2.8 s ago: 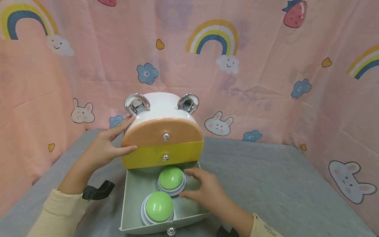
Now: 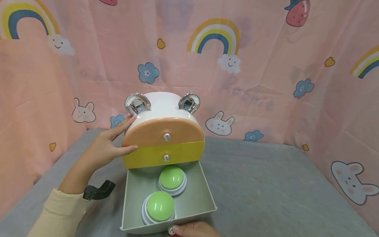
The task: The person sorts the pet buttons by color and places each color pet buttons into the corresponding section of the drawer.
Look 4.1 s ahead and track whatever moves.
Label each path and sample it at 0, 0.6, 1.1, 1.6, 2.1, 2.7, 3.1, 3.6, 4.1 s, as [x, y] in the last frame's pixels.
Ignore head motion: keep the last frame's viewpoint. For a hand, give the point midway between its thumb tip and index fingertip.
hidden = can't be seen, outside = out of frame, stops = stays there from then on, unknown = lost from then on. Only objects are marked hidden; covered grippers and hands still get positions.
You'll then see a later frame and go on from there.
green pet button with white base: [172, 180] [171, 172] [172, 168] hidden hidden hidden hidden hidden hidden
gray-green drawer with silver knob: [168, 200] [167, 191] [166, 183] [165, 178] [164, 174] stops
right hand: [175, 230] [174, 209] [172, 193] [171, 185] [170, 178] [170, 174] [169, 173] [169, 173] [183, 175]

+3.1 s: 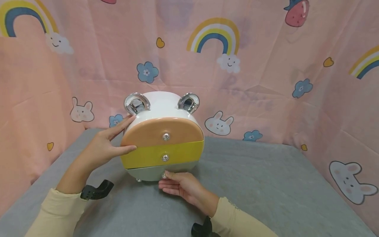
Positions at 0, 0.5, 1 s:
right hand: [168, 173] [168, 173] [182, 175]

